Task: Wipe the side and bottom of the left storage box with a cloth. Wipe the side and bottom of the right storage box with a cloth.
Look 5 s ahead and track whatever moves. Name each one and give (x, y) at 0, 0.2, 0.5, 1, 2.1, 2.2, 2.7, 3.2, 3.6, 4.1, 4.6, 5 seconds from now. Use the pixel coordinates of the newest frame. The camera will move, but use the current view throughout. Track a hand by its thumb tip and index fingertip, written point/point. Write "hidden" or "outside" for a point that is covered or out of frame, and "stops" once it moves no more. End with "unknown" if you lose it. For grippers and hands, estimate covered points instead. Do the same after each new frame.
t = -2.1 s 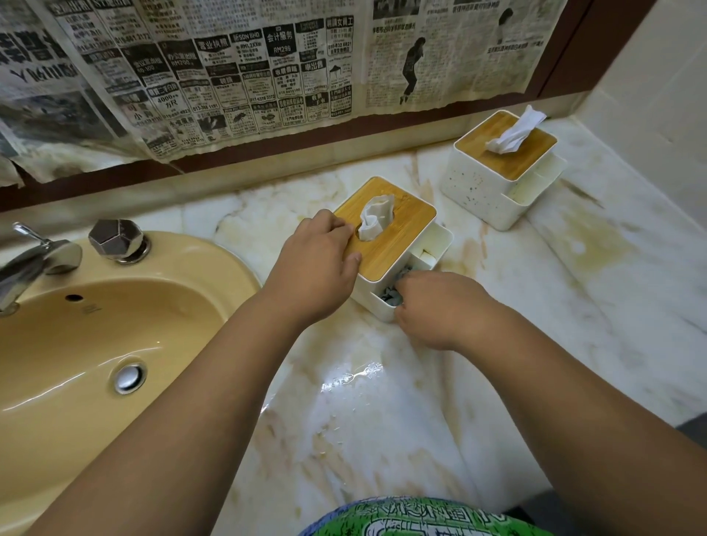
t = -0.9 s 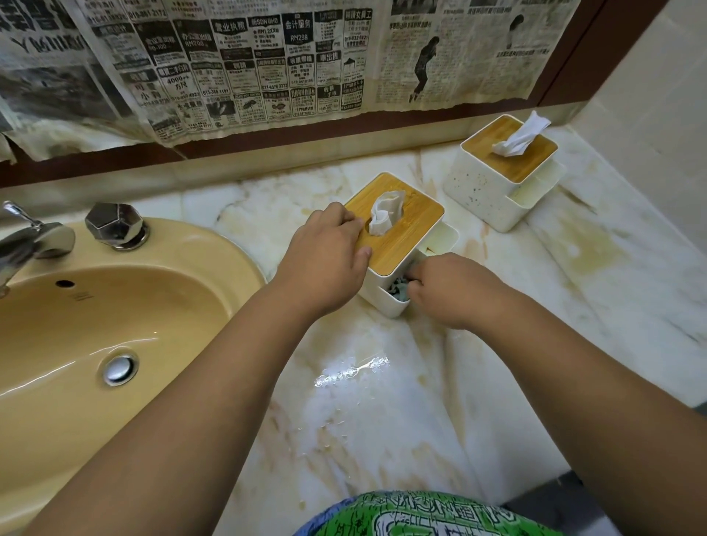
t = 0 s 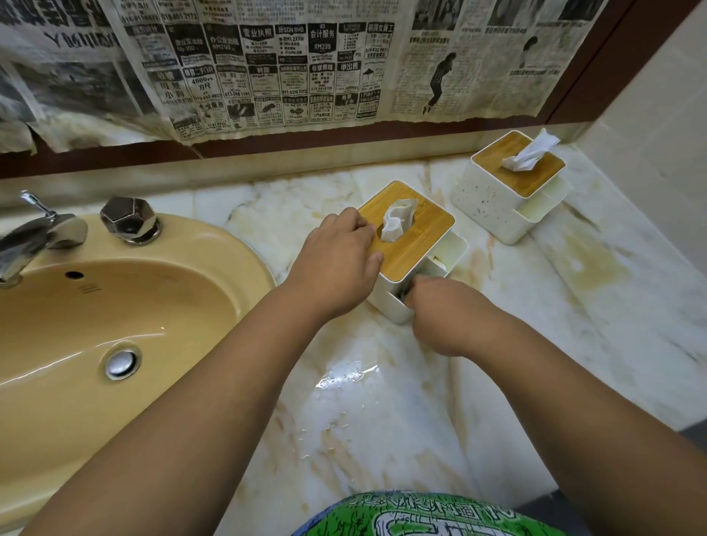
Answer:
white tissue box with bamboo lid: (405, 245) (406, 246) (406, 246) (406, 246) (413, 251) (414, 251) (409, 252) (360, 199) (301, 200) (288, 202) (280, 201) (280, 201)
gray-green cloth: (407, 292) (406, 294) (409, 287) (407, 294) (433, 357) stops
left hand: (378, 250)/(372, 236) (380, 250)/(374, 235) (381, 251)/(374, 235) (402, 265)/(377, 242) (401, 267)/(377, 226) (400, 267)/(374, 224) (391, 266)/(346, 271) (319, 220)/(337, 223) (260, 214)/(279, 223) (241, 212)/(264, 219) (398, 234)/(373, 226) (492, 187)/(493, 204)
right hand: (423, 313)/(406, 312) (426, 294)/(423, 307) (405, 292)/(414, 293) (419, 293)/(429, 297) (456, 341)/(468, 348) (449, 342)/(465, 349) (467, 229)/(461, 217) (413, 215)/(395, 185) (356, 206)/(338, 174) (352, 205)/(330, 179) (550, 218)/(543, 202) (583, 182)/(580, 172)

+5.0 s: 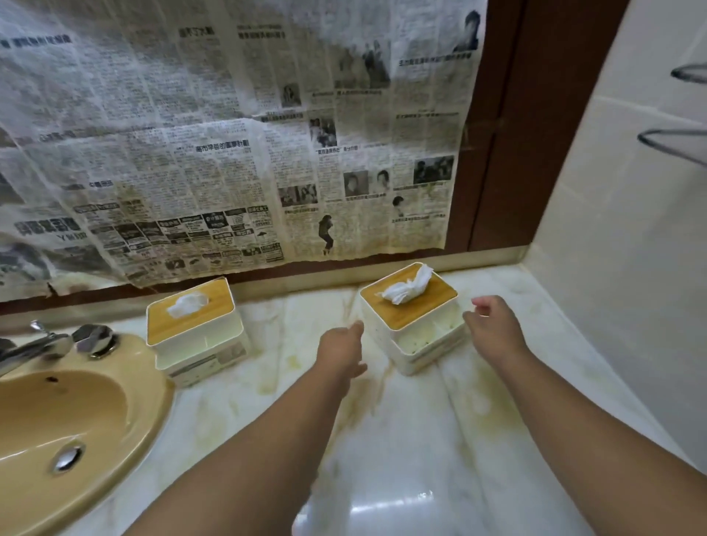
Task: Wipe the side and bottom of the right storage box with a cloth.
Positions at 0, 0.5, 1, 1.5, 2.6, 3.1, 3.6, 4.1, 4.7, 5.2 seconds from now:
speckled white tissue box with bamboo lid: (412, 316) (417, 315) (361, 328) (304, 365) (300, 371) (297, 373) (300, 378) (295, 370) (304, 370) (308, 366)
gray-green cloth: (280, 497) (280, 497) (280, 497) (280, 497) (265, 511) (280, 477) (339, 377) (322, 372) (301, 395) (295, 383)
left hand: (359, 321)/(360, 337) (388, 321)/(390, 325) (323, 344)/(334, 343) (254, 381)/(265, 378) (257, 392)/(234, 338) (261, 376)/(250, 333) (301, 337)/(299, 323) (291, 321)/(290, 320) (294, 328)/(294, 326) (294, 328)/(294, 326)
right hand: (466, 315)/(471, 303) (475, 318)/(456, 301) (417, 342)/(399, 319) (363, 372)/(343, 356) outside/(234, 489) (253, 482)/(250, 466) (303, 374)/(309, 363) (280, 374)/(291, 364) (272, 416)/(264, 387) (262, 412)/(252, 374)

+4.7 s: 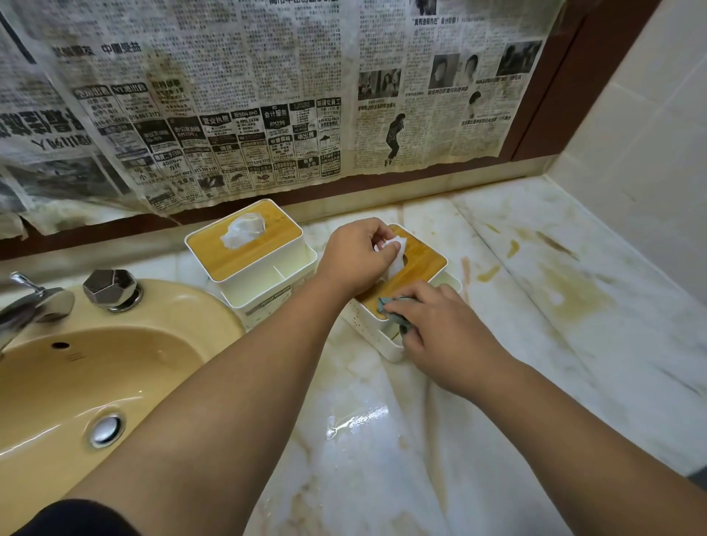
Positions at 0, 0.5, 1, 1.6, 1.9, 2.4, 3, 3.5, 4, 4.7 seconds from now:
speckled white tissue box with bamboo lid: (398, 287) (401, 283) (396, 287) (402, 289) (397, 290) (400, 287) (407, 285) (412, 283) stops
gray-green cloth: (395, 313) (385, 302) (400, 299) (408, 322) (431, 318) (401, 297) (397, 310) (379, 326) (396, 319) (394, 312)
left hand: (396, 242)/(392, 240) (395, 242)/(391, 240) (395, 242)/(391, 241) (395, 243)/(393, 243) (403, 233)/(392, 241) (375, 288)/(340, 254) (390, 322)/(344, 262) (390, 323)/(353, 271) stops
right hand: (411, 329)/(385, 304) (397, 328)/(367, 294) (413, 313)/(386, 290) (427, 331)/(398, 312) (436, 317)/(421, 294) (415, 320)/(429, 315) (435, 345)/(426, 309) (412, 339)/(406, 321) (447, 311)/(445, 309) (409, 387)/(403, 324)

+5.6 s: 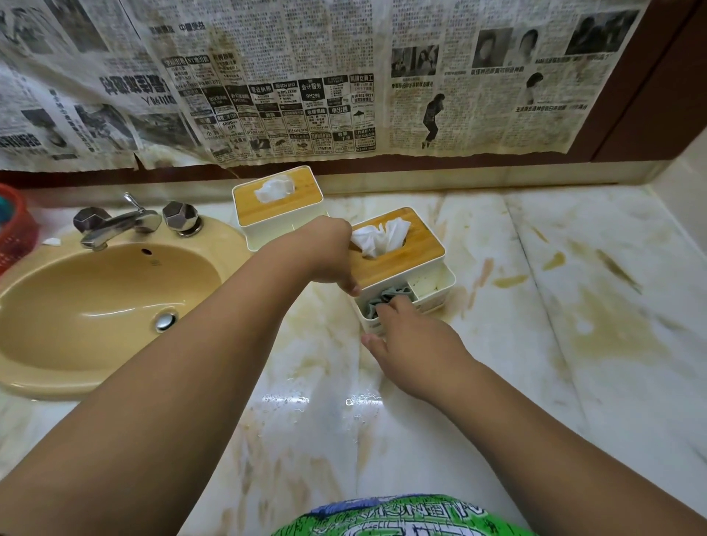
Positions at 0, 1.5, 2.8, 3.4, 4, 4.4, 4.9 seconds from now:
speckled white tissue box with bamboo lid: (399, 265) (397, 264) (388, 264) (382, 265) (379, 266) (376, 266) (382, 269)
gray-green cloth: (389, 301) (377, 309) (373, 309) (376, 306) (374, 303) (382, 298) (431, 279)
left hand: (364, 292)/(345, 245) (364, 292)/(342, 249) (362, 291)/(341, 254) (361, 291)/(332, 257) (360, 292)/(332, 259) (360, 294)/(333, 257) (366, 290)/(343, 256)
right hand: (367, 331)/(382, 319) (375, 317)/(387, 313) (383, 302)/(392, 309) (387, 302)/(391, 304) (383, 299)/(387, 301) (405, 283)/(411, 292) (462, 251)/(462, 262)

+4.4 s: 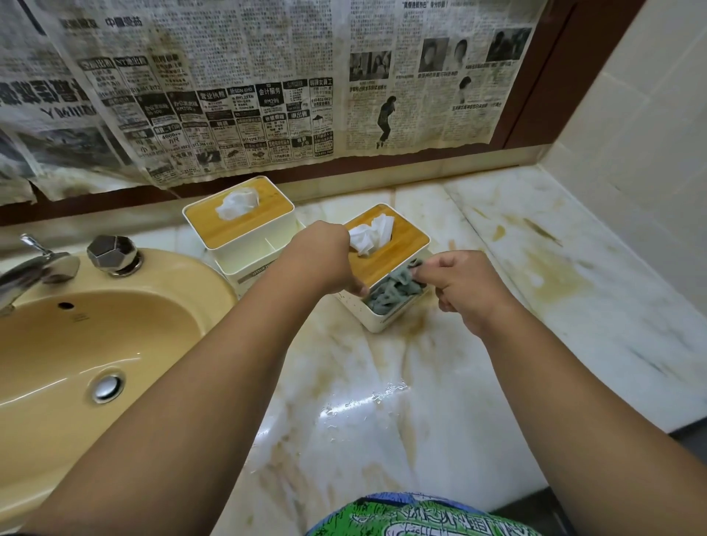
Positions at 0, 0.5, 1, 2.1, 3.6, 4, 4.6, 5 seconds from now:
gray-green cloth: (393, 291) (435, 264) (430, 268) (419, 272) (426, 265) (419, 273) stops
left hand: (369, 292)/(338, 261) (376, 287)/(343, 259) (378, 285)/(344, 251) (407, 222)/(373, 220) (388, 217)/(371, 221) stops
right hand: (412, 272)/(420, 279) (456, 233)/(462, 242) (432, 286)/(432, 259) (435, 287)/(419, 277) (423, 285)/(418, 268) (415, 290)/(419, 277) (418, 292)/(417, 290) (422, 293)/(414, 286)

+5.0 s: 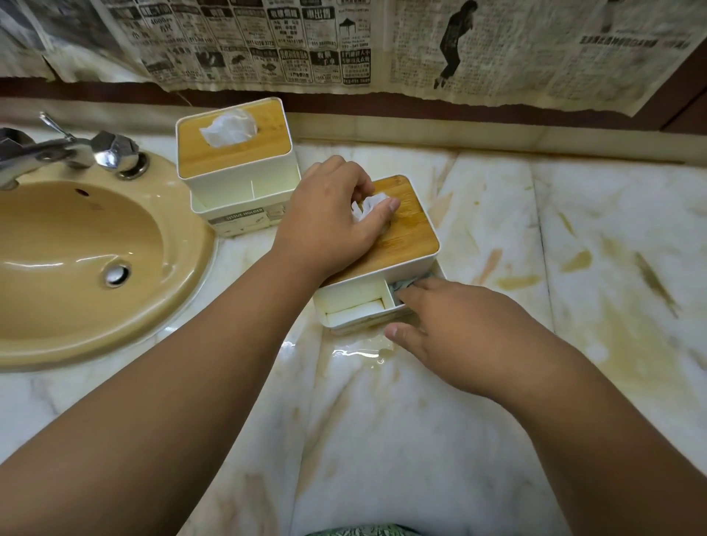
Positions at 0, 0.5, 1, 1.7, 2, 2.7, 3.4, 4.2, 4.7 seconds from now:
gray-green cloth: (400, 288) (399, 288) (400, 288) (400, 287) (401, 287) (399, 285) (419, 283) (422, 275) (449, 266)
right hand: (385, 320)/(392, 302) (379, 317)/(395, 324) (410, 279)/(421, 290) (420, 284)/(420, 293) (422, 272)/(425, 282) (416, 276)/(420, 279) (440, 263)/(446, 261) (433, 267)/(449, 259) (422, 282)/(458, 257)

